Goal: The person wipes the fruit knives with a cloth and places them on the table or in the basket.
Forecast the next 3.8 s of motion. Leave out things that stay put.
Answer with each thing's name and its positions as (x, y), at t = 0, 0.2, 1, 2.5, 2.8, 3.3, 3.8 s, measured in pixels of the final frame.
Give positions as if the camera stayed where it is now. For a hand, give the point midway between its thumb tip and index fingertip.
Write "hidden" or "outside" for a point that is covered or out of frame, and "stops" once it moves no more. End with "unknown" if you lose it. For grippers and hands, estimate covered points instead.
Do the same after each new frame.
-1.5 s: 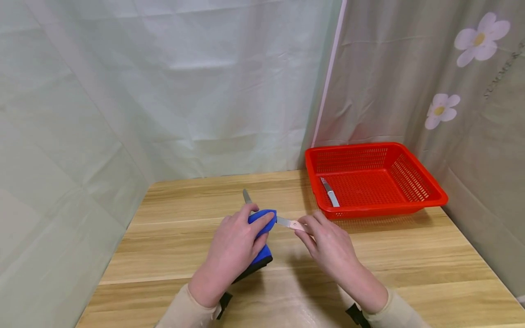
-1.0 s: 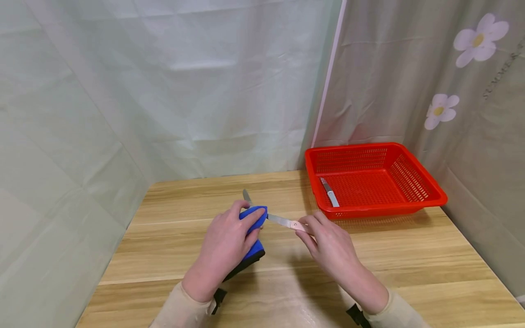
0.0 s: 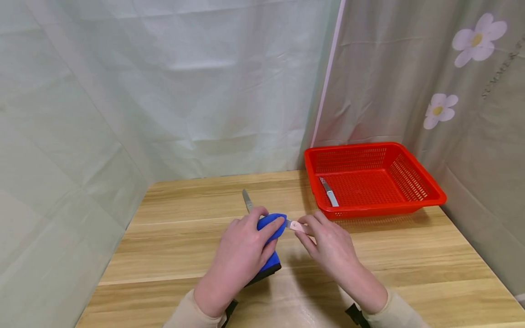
blue cloth with black edge: (267, 247) (272, 250) (267, 247) (245, 238) (246, 241) stops
pink-handled fruit knife: (293, 225) (295, 226) (293, 225) (307, 212) (324, 194) (336, 178) (340, 173)
left hand: (272, 231) (276, 233) (272, 230) (246, 218) (248, 221) stops
right hand: (289, 230) (287, 230) (288, 231) (303, 218) (320, 200) (334, 186) (336, 182)

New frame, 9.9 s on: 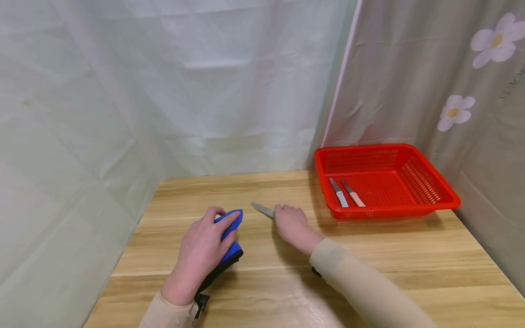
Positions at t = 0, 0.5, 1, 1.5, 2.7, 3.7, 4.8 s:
blue cloth with black edge: (229, 243) (237, 244) (254, 247) (266, 251) (260, 245) stops
grey-green-handled fruit knife: (273, 215) (286, 219) (292, 224) (291, 230) (294, 229) stops
left hand: (228, 223) (237, 223) (256, 227) (269, 232) (262, 226) (268, 228) (267, 227)
right hand: (272, 220) (282, 225) (284, 227) (285, 234) (290, 236) stops

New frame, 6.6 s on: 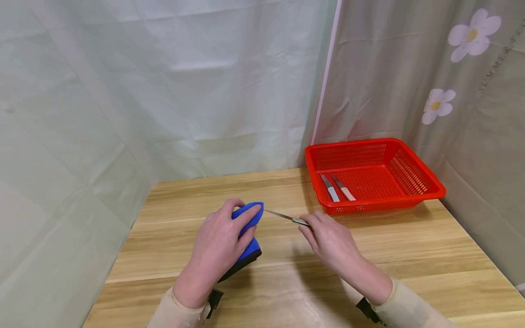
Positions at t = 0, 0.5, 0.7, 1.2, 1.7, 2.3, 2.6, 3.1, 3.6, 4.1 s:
blue cloth with black edge: (248, 237) (261, 242) (267, 244) (269, 246) (259, 241) (245, 235) (256, 239) (271, 247) (262, 242) (251, 237)
left hand: (248, 218) (263, 224) (271, 227) (273, 228) (261, 223) (246, 215) (259, 221) (274, 230) (265, 223) (252, 218)

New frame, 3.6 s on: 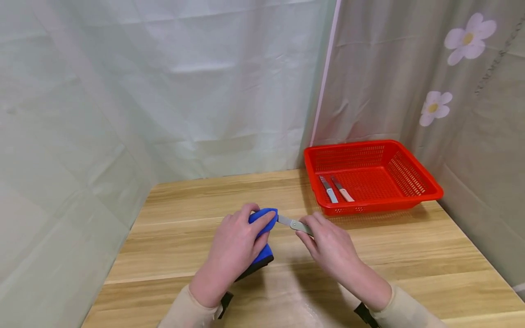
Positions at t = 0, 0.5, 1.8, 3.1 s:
blue cloth with black edge: (261, 242) (250, 238) (247, 240) (247, 248)
grey-green-handled fruit knife: (294, 225) (298, 224) (354, 168) (356, 189)
left hand: (264, 224) (252, 218) (250, 221) (252, 233)
right hand: (289, 231) (294, 232) (351, 178) (354, 199)

